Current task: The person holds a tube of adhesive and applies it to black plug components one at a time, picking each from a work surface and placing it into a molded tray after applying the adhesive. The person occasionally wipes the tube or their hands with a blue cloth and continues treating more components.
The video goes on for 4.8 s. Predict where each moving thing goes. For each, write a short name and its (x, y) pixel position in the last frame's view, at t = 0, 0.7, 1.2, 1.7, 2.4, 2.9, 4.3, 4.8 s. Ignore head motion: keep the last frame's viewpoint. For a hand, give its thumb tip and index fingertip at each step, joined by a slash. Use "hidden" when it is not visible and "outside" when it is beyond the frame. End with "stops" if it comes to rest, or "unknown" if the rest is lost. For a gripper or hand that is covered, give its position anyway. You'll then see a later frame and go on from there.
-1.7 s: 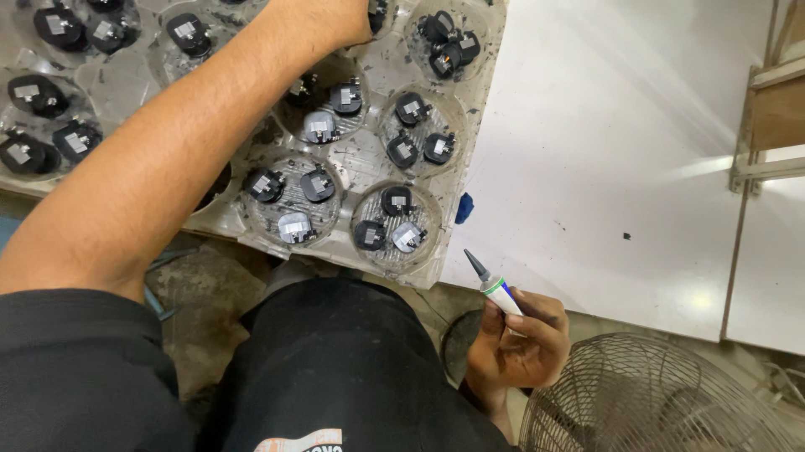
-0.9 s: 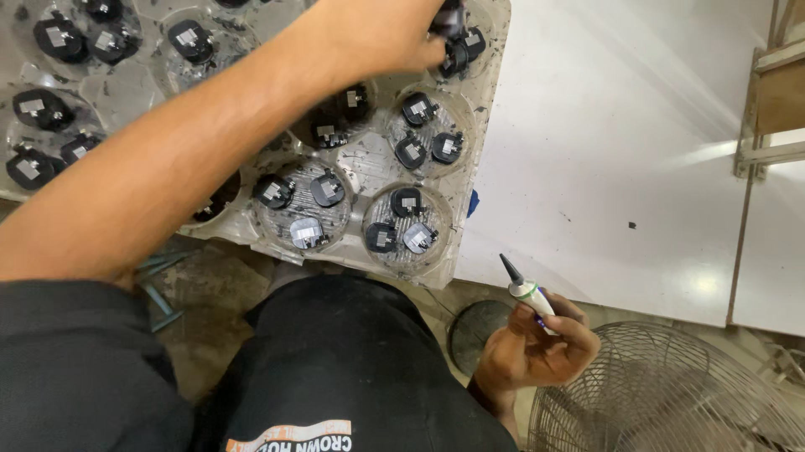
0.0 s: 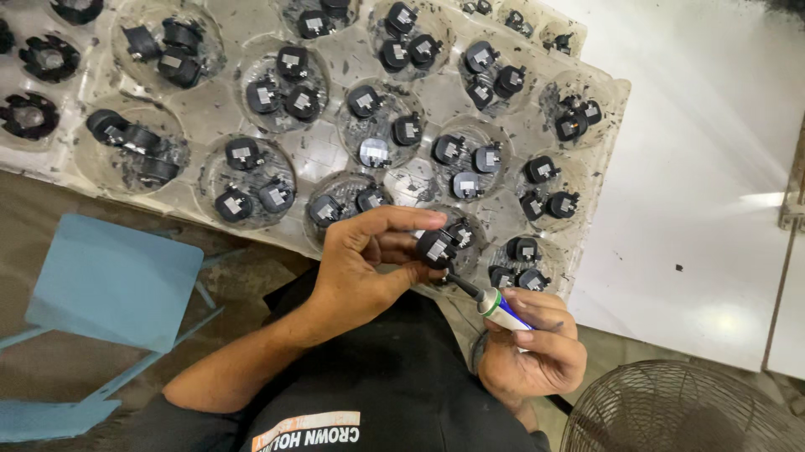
adhesive tube with black nozzle: (499, 309) (423, 282) (401, 278) (386, 279) (364, 274) (388, 272) (400, 262) (615, 324)
black plug component: (436, 249) (354, 225) (324, 216) (317, 218) (305, 220) (290, 221) (317, 227) (503, 62)
left hand: (429, 268)/(438, 224) (359, 249)/(371, 203) (338, 244)/(345, 195) (334, 249)/(341, 195) (323, 250)/(332, 198) (316, 251)/(314, 200) (322, 255)/(354, 214) (500, 99)/(478, 83)
right hand: (487, 306)/(526, 333) (411, 277)/(435, 305) (393, 270)/(411, 302) (375, 274)/(397, 302) (354, 270)/(383, 295) (379, 273)/(409, 299) (397, 261)/(428, 289) (610, 325)/(638, 360)

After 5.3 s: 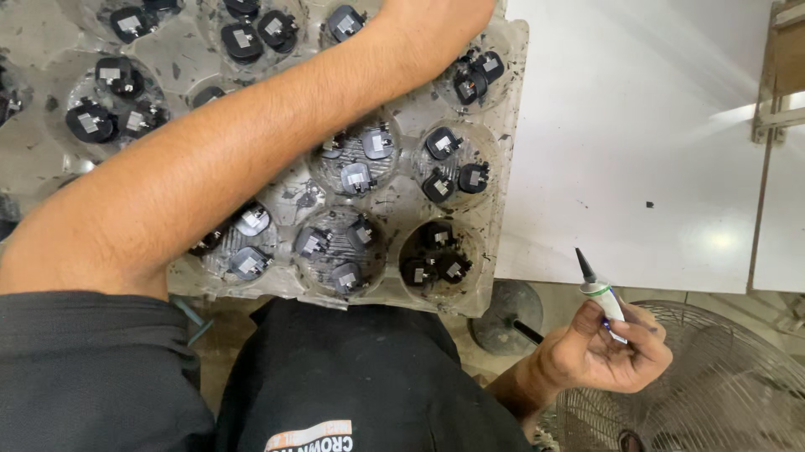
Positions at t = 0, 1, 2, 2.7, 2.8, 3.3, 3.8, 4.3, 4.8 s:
adhesive tube with black nozzle: (602, 299) (573, 292) (456, 313) (437, 308) (437, 306) (442, 303) (451, 300) (445, 292) (530, 315)
black plug component: (469, 87) (497, 71) (366, 272) (358, 267) (359, 264) (357, 255) (375, 274) (371, 272) (374, 254)
left hand: (452, 5)/(455, 8) (462, 88)/(468, 58) (371, 282)/(376, 249) (366, 282)/(368, 237) (372, 280)/(372, 233) (374, 273)/(371, 224) (383, 290)/(394, 242) (375, 287)/(394, 244) (386, 270)/(392, 219)
right hand: (598, 300)/(622, 325) (566, 296)/(589, 314) (444, 317)/(480, 335) (414, 337)/(452, 335) (416, 330)/(455, 331) (422, 317)/(456, 328) (445, 296)/(479, 322) (439, 288)/(468, 316) (516, 312)/(553, 337)

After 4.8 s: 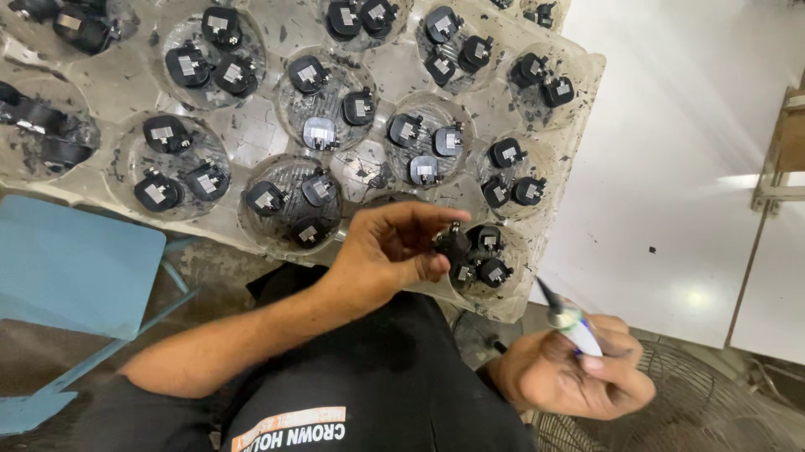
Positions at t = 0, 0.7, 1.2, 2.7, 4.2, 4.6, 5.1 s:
adhesive tube with black nozzle: (574, 328) (592, 355) (591, 336) (561, 316) (470, 289) (469, 288) (481, 288)
black plug component: (453, 245) (535, 99) (533, 109) stops
black plug component: (557, 92) (557, 92) (557, 92) (423, 234) (407, 237) (407, 235) (414, 242)
left hand: (447, 263)/(460, 216) (501, 91)/(539, 86) (496, 106)/(536, 93) (445, 263)/(466, 236) (406, 259)/(416, 213) (407, 259)/(415, 211) (420, 263)/(424, 214)
right hand: (562, 323)/(591, 352) (593, 361)/(608, 383) (590, 343)/(608, 364) (557, 328)/(578, 340) (464, 282)/(486, 315) (460, 279)/(486, 314) (465, 300)/(502, 316)

